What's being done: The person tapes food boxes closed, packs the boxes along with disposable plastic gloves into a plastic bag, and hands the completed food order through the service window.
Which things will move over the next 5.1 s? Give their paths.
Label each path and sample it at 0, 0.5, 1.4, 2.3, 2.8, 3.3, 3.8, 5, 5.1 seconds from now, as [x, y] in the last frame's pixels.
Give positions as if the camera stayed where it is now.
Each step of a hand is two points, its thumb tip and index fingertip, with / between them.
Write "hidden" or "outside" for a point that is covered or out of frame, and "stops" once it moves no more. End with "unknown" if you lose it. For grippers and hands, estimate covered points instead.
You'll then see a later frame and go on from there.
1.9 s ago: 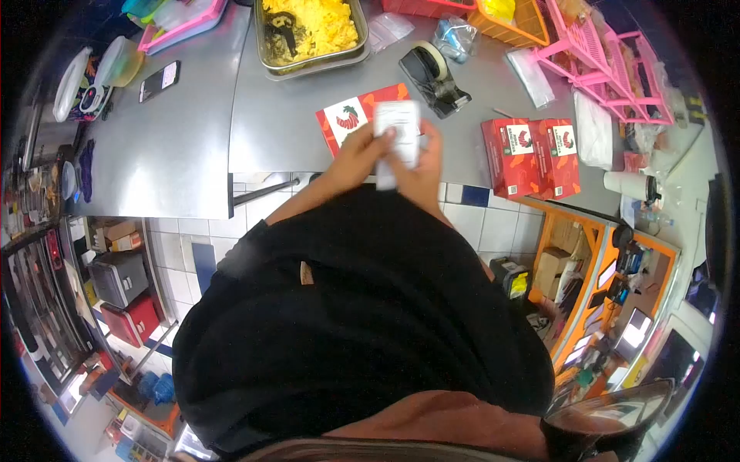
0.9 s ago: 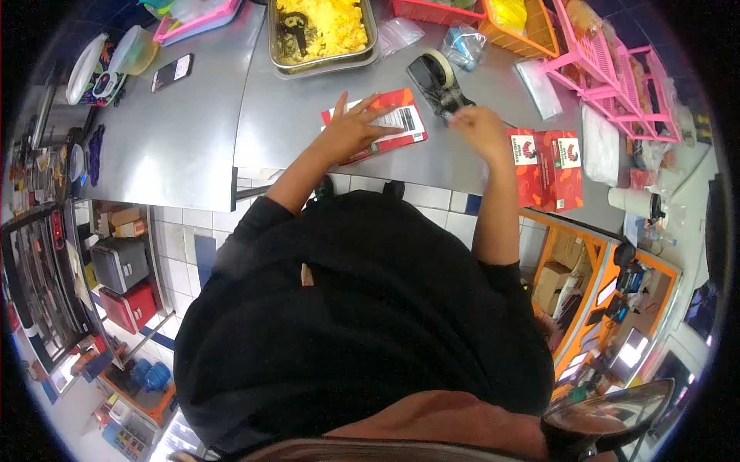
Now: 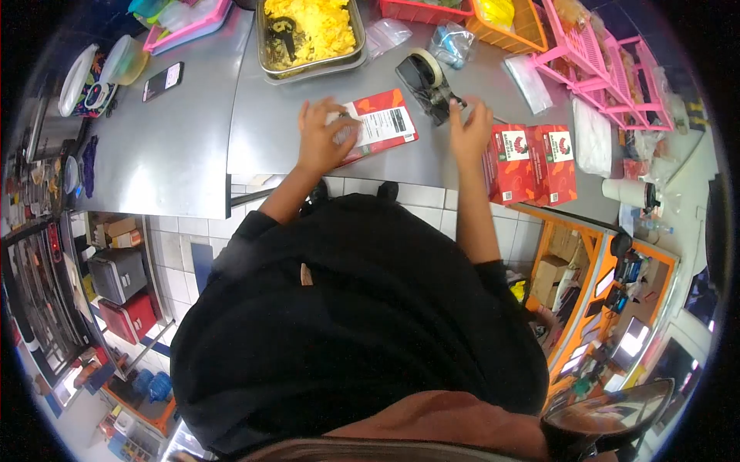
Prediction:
white paper receipt: [376, 127] [363, 130] [368, 128] [518, 171] [531, 151] stops
red food box with receipt: [369, 126] [369, 126] [361, 125] [533, 176] [537, 167] stops
clear plastic bag: hidden hidden hidden hidden hidden [668, 290] [663, 288] [656, 320] [645, 320]
left hand: [353, 135]/[356, 122] [335, 145]/[335, 123] [347, 149]/[339, 112] [505, 168]/[543, 182] [663, 249]/[671, 255] [677, 288]/[676, 289] [678, 291]/[677, 291] [647, 317]/[672, 296] [647, 281]/[661, 258]
right hand: [456, 104]/[464, 112] [471, 126]/[467, 127] [386, 177]/[411, 173] [518, 312]/[526, 309] [592, 320]/[595, 320] [614, 308]/[614, 308] [595, 327]/[594, 327] [655, 335]/[655, 331] [654, 341]/[653, 335]

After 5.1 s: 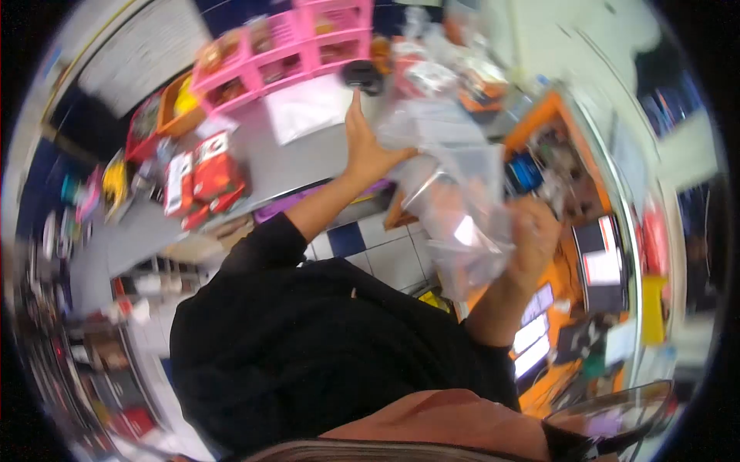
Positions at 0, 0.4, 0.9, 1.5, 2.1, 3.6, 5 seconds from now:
clear plastic bag: [453, 202] [291, 204] [178, 278] [193, 324] [203, 337] [170, 317] [157, 359]
left hand: [415, 150]/[371, 96] [241, 178]/[253, 175] [157, 307]/[162, 299] [214, 310]/[210, 313] [196, 348]/[200, 356] [177, 349]/[162, 335] [211, 395]/[211, 394]
right hand: [507, 213]/[497, 206] [336, 165]/[343, 164] [180, 223]/[179, 212] [195, 317]/[203, 313] [209, 317]/[208, 308] [157, 262]/[161, 261] [124, 267]/[110, 260]

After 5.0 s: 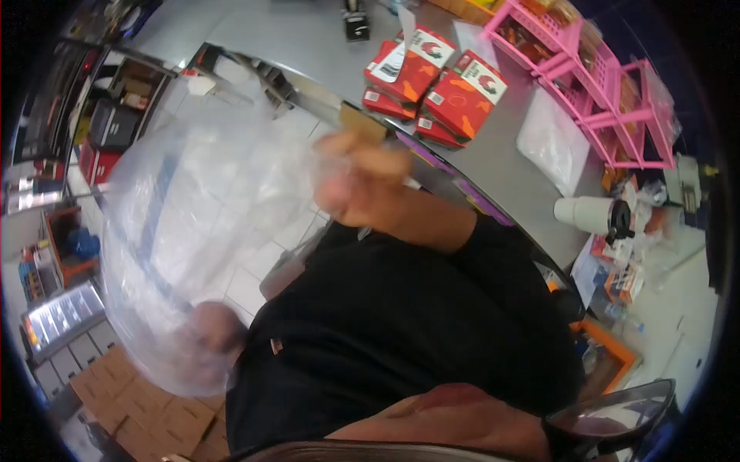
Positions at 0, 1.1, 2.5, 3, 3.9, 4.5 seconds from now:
red food box: [466, 95] [419, 143] [309, 38] [324, 38] stops
red food box: [442, 125] [442, 125] [442, 125] [456, 109] outside [272, 40]
clear plastic bag: [208, 231] [262, 155] [243, 49] [214, 23] [189, 31] [218, 23]
left hand: [221, 267]/[220, 262] [216, 134]/[202, 108] [167, 87]/[152, 53] [182, 48]/[174, 14] [171, 46]/[173, 17] [192, 47]/[196, 19]
right hand: [302, 143]/[288, 115] [459, 170]/[401, 95] [273, 28]/[287, 18] [425, 126]/[461, 92] outside [250, 54]/[274, 22]

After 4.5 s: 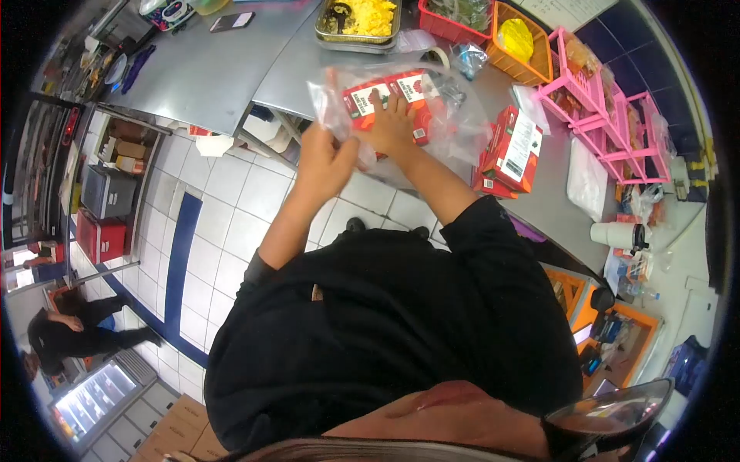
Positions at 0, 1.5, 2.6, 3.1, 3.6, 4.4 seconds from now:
white paper receipt: [519, 148] [519, 148] [519, 148] [561, 176] [590, 169] [566, 178]
red food box with receipt: [515, 150] [515, 150] [515, 150] [552, 183] [579, 176] [561, 179]
red food box: [491, 176] [498, 156] [512, 158] stops
clear plastic bag: [399, 118] [369, 116] [351, 124] [357, 121] [364, 117] [359, 120]
left hand: [350, 140]/[346, 96] [385, 134]/[386, 136] [343, 111]/[299, 95] [359, 128]/[334, 108] [426, 131]/[415, 112] [530, 184]/[539, 176]
right hand: [355, 132]/[379, 94] [484, 163]/[516, 137] [506, 179]/[520, 138] [546, 181]/[572, 168] [573, 181]/[601, 156] [554, 201]/[558, 195]

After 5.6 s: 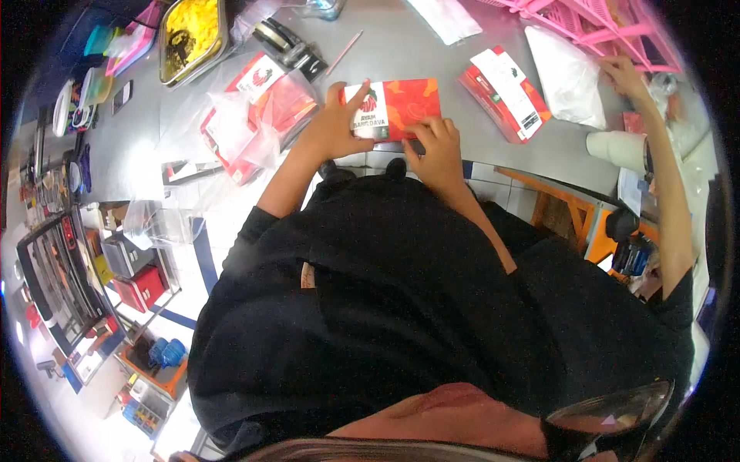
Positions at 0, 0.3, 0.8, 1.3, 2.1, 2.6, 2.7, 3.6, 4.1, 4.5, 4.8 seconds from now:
red food box: [393, 110] [398, 110] [403, 111] [408, 111] [411, 113] [411, 108] stops
left hand: [372, 143]/[367, 83] [371, 145]/[367, 84] [372, 148]/[366, 84] [371, 146]/[361, 85] [374, 148]/[360, 89] stops
right hand: [409, 142]/[411, 131] [388, 145]/[395, 138] [384, 145]/[398, 135] [399, 142]/[411, 134] [389, 130]/[395, 120] [391, 143]/[406, 125] [393, 141]/[409, 119] [395, 138]/[401, 134] [400, 132]/[407, 130] [400, 135]/[403, 129] [401, 133]/[403, 125]

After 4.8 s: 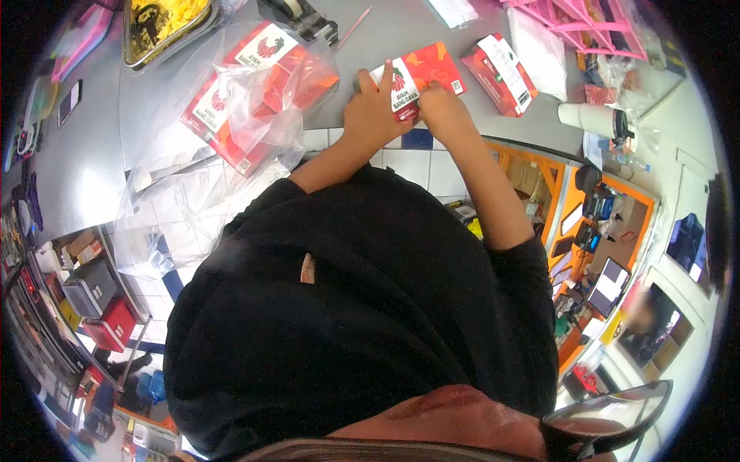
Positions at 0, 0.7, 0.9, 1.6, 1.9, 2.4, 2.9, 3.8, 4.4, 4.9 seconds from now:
red food box: [416, 81] [417, 82] [419, 82] [436, 92] [433, 91] [425, 95] [434, 99] [428, 98] [411, 87] [408, 89]
left hand: [413, 121]/[385, 64] [412, 124]/[386, 66] [415, 119]/[386, 63] [412, 56]/[388, 68] [394, 68]/[365, 92] [378, 69]/[377, 79] [422, 126]/[431, 89] [410, 138]/[424, 112] [406, 120]/[419, 108] [408, 122]/[423, 102]
right hand: [426, 109]/[426, 101] [428, 109]/[435, 101] [443, 116]/[446, 116] [451, 121]/[449, 117] [504, 57]/[488, 48] [466, 64]/[455, 69] [446, 118]/[449, 77] [445, 121]/[435, 86] [304, 23]/[305, 33] [351, 40]/[359, 34]

